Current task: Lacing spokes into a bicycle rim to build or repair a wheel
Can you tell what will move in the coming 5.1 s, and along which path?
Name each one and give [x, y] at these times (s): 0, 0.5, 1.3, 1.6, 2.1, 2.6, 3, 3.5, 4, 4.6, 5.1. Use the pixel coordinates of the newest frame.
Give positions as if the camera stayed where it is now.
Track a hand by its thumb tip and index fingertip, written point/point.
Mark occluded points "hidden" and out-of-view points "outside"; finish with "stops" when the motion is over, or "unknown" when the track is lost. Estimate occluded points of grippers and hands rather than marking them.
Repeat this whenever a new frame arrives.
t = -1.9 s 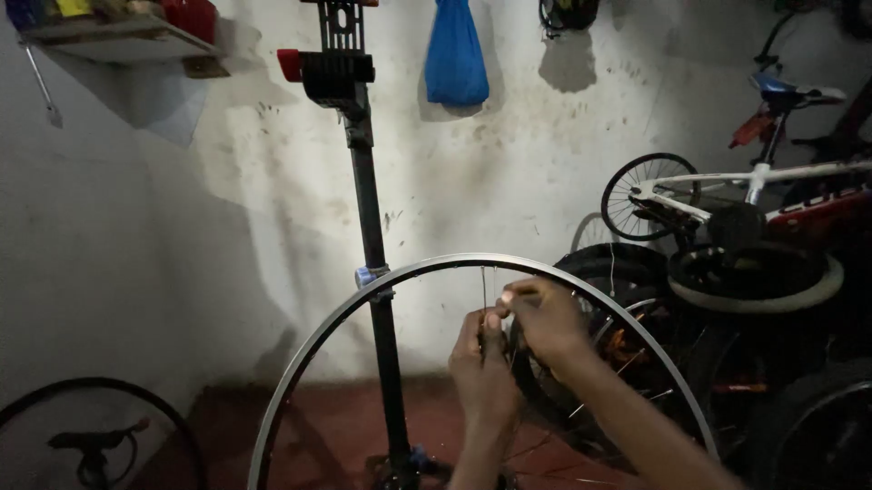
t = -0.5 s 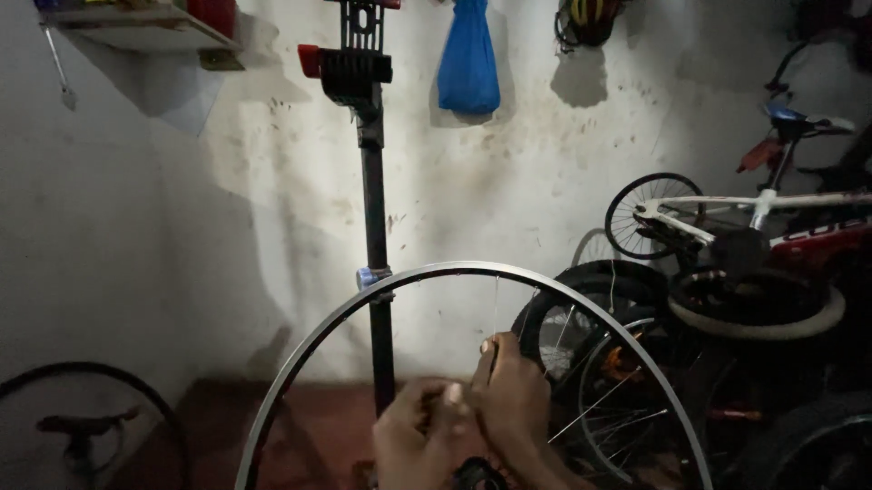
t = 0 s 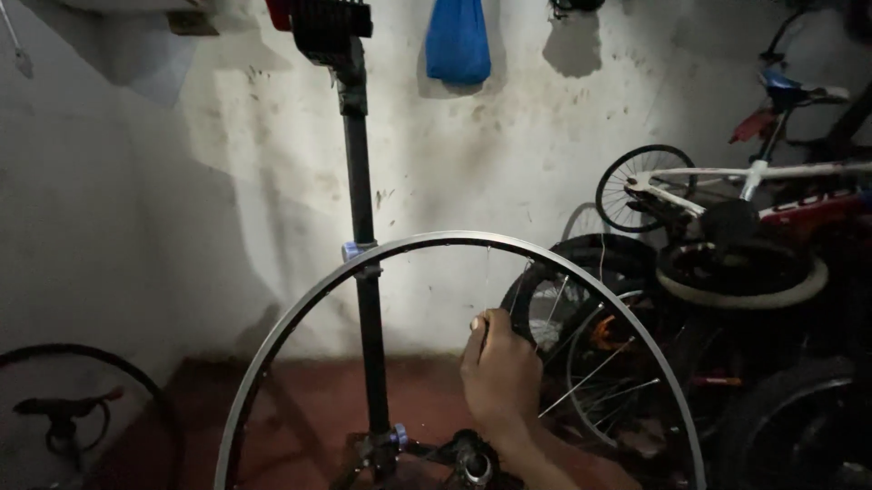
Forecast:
silver bicycle wheel rim: [461, 362] [469, 372] [477, 352] [484, 350] [490, 352] [489, 353] [489, 349] [491, 349] [491, 351] [496, 354] [504, 364]
round metal spoke wrench: hidden hidden [510, 264] [511, 257] [485, 270] [489, 261] [489, 260] [489, 262] stops
thin metal spoke: [488, 313] [489, 320] [491, 339] [490, 338] [493, 341] [491, 342] [489, 339] [488, 339] [489, 342] hidden hidden
right hand: [478, 324]/[478, 330] [481, 327]/[481, 330] [505, 265]/[496, 267] [499, 249]/[494, 259] [500, 260]/[473, 262] [502, 259]/[482, 259] [496, 265]/[490, 249] [489, 266]/[481, 258] [497, 259]/[475, 269] [465, 259]/[493, 269] [499, 260]/[485, 271]

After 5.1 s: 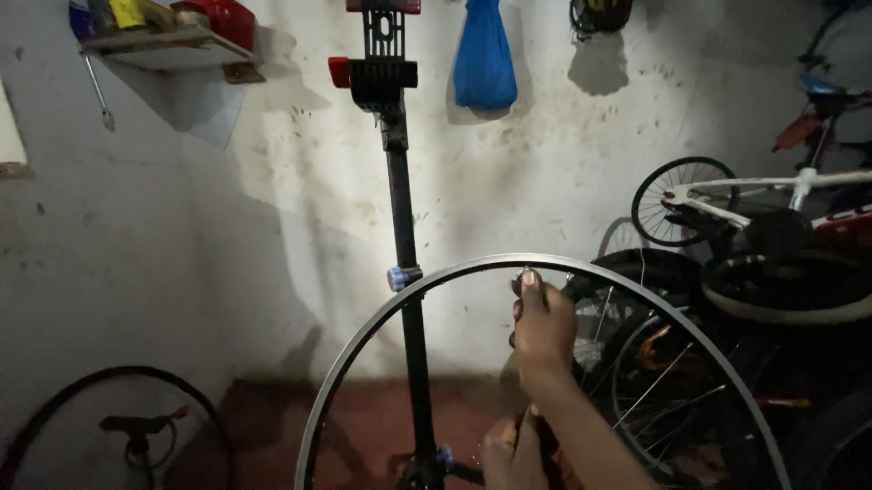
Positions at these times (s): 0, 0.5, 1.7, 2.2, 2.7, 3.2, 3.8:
left hand: [529, 410]/[517, 449] [530, 404]/[513, 448] [526, 407]/[518, 448] [524, 402]/[510, 443] [531, 403]/[538, 385] [524, 417]/[506, 437] [525, 398]/[526, 424]
right hand: [533, 276]/[520, 286] [527, 264]/[507, 291] [518, 273]/[511, 308] [537, 263]/[506, 289] [505, 271]/[519, 279] [527, 269]/[528, 277] [492, 278]/[520, 276]

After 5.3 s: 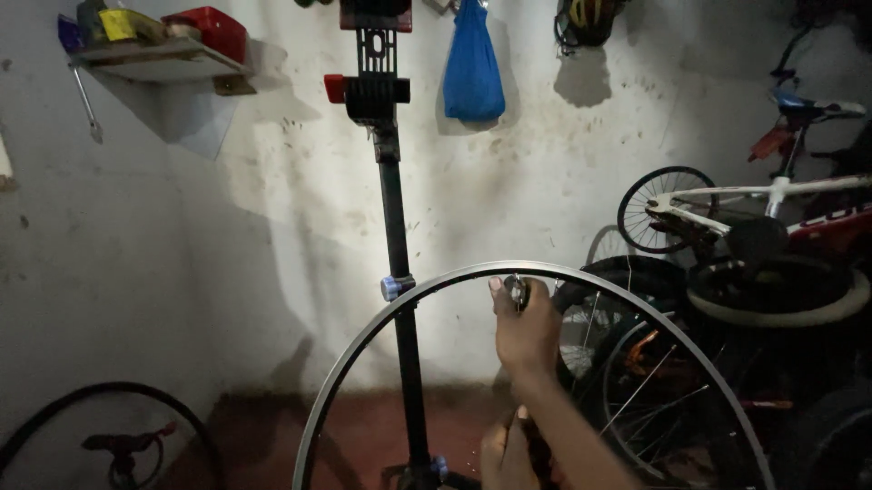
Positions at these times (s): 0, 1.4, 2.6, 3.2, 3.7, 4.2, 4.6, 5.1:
silver bicycle wheel rim: [531, 378] [529, 379] [528, 375] [524, 378] [526, 373] [520, 366] [512, 358] [513, 364]
round metal spoke wrench: [516, 290] [514, 292] [513, 291] [518, 303] [514, 309] hidden hidden hidden
thin metal spoke: hidden hidden hidden [515, 371] [517, 364] [525, 356] stops
left hand: [525, 410]/[541, 421] [519, 408]/[508, 448] [519, 412]/[507, 450] [513, 413]/[522, 444] [520, 407]/[528, 439] [531, 413]/[547, 442] [506, 286]/[521, 291] [527, 273]/[523, 279]
right hand: [497, 281]/[512, 290] [521, 278]/[518, 295] [515, 277]/[509, 302] [513, 292]/[504, 316] [519, 295]/[495, 309] [543, 230]/[549, 257] [537, 247]/[546, 274] [537, 236]/[542, 269]

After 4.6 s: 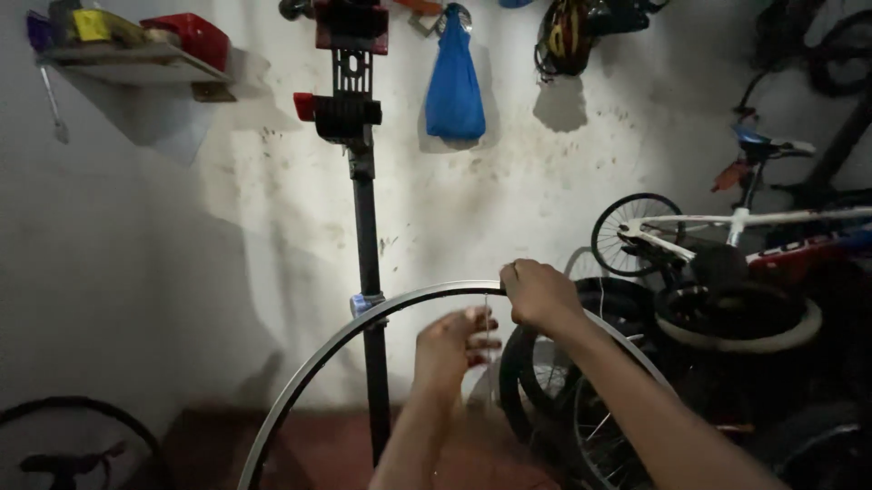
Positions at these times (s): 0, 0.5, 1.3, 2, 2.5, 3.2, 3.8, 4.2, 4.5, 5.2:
round metal spoke wrench: hidden hidden hidden hidden [492, 241] [494, 244] [499, 243] [510, 243] [506, 248] [504, 250]
left hand: [473, 312]/[489, 317] [494, 299]/[491, 305] [495, 301]/[493, 301] [487, 292]/[487, 293] [482, 285]/[490, 281] [488, 288]/[493, 290] [484, 285]/[493, 288] [488, 285]/[491, 289] stops
right hand: [506, 273]/[515, 300] [505, 262]/[511, 295] [512, 260]/[515, 286] [502, 252]/[507, 275] [485, 247]/[488, 258] [493, 251]/[493, 259] [492, 242]/[486, 254] [509, 240]/[490, 246] [502, 244]/[485, 251] [502, 245]/[483, 255]

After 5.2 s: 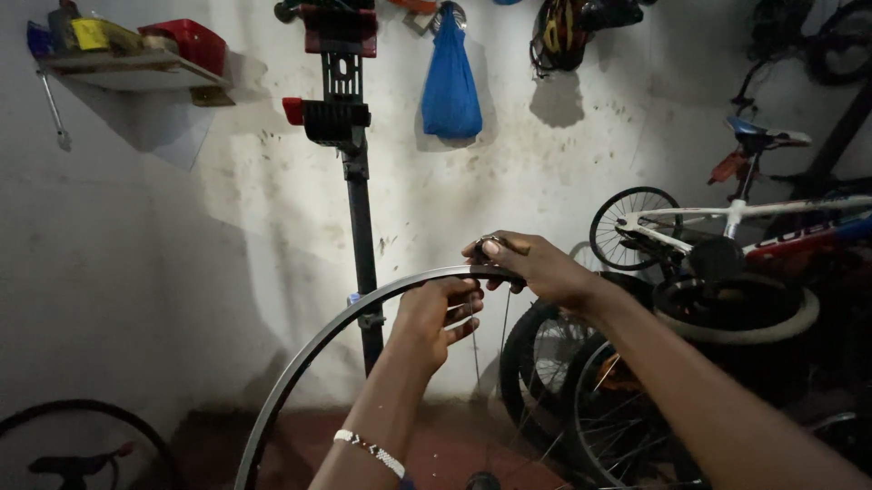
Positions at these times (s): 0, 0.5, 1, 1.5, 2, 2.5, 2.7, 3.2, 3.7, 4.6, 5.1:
round metal spoke wrench: [488, 248] [491, 250] [493, 248] [493, 248] [496, 250] [499, 246] [556, 237] [476, 305] [471, 293] [471, 304] [482, 315]
left hand: [473, 283]/[472, 283] [475, 287]/[473, 284] [473, 292]/[478, 286] [473, 289]/[477, 288] [485, 292]/[475, 294] [477, 301]/[481, 287] [471, 311]/[477, 294] [469, 345]/[465, 333] [469, 372]/[479, 353] [466, 381]/[465, 345] [464, 374]/[463, 344]
right hand: [485, 243]/[468, 253] [485, 244]/[469, 253] [487, 241]/[472, 253] [488, 244]/[474, 253] [492, 246]/[475, 254] [498, 240]/[480, 251] [546, 232]/[528, 238] [471, 294]/[473, 302] [487, 292]/[460, 298] [476, 310]/[473, 294] [487, 321]/[487, 308]

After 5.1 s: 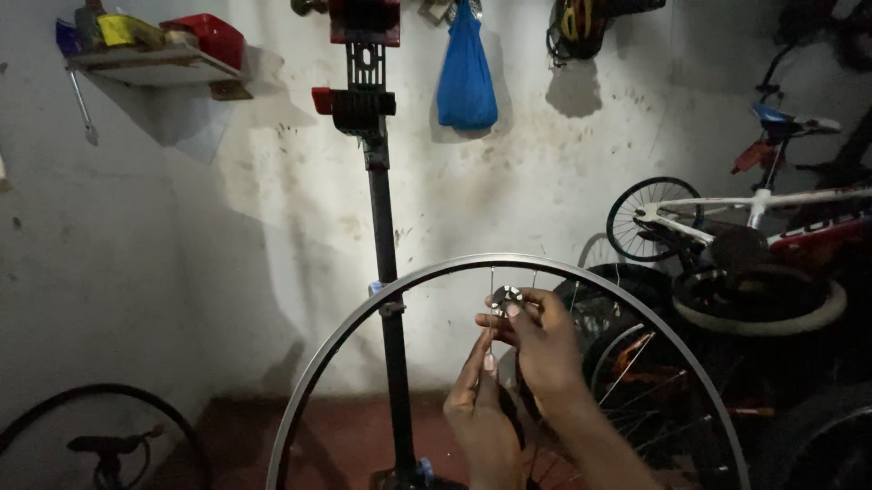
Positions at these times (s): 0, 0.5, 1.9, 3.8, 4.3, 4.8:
silver bicycle wheel rim: [507, 374] [512, 367] [515, 369] [523, 360] [510, 357] [496, 361]
round metal spoke wrench: [507, 301] [494, 301] [495, 283] [481, 308] [529, 286] hidden
left hand: [491, 358]/[488, 330] [492, 355]/[491, 331] [495, 365]/[511, 352] unknown
right hand: [513, 306]/[512, 294] [505, 300]/[495, 293] [498, 277]/[506, 284] [490, 292]/[476, 310] [546, 263]/[526, 266] [486, 232]/[517, 255]

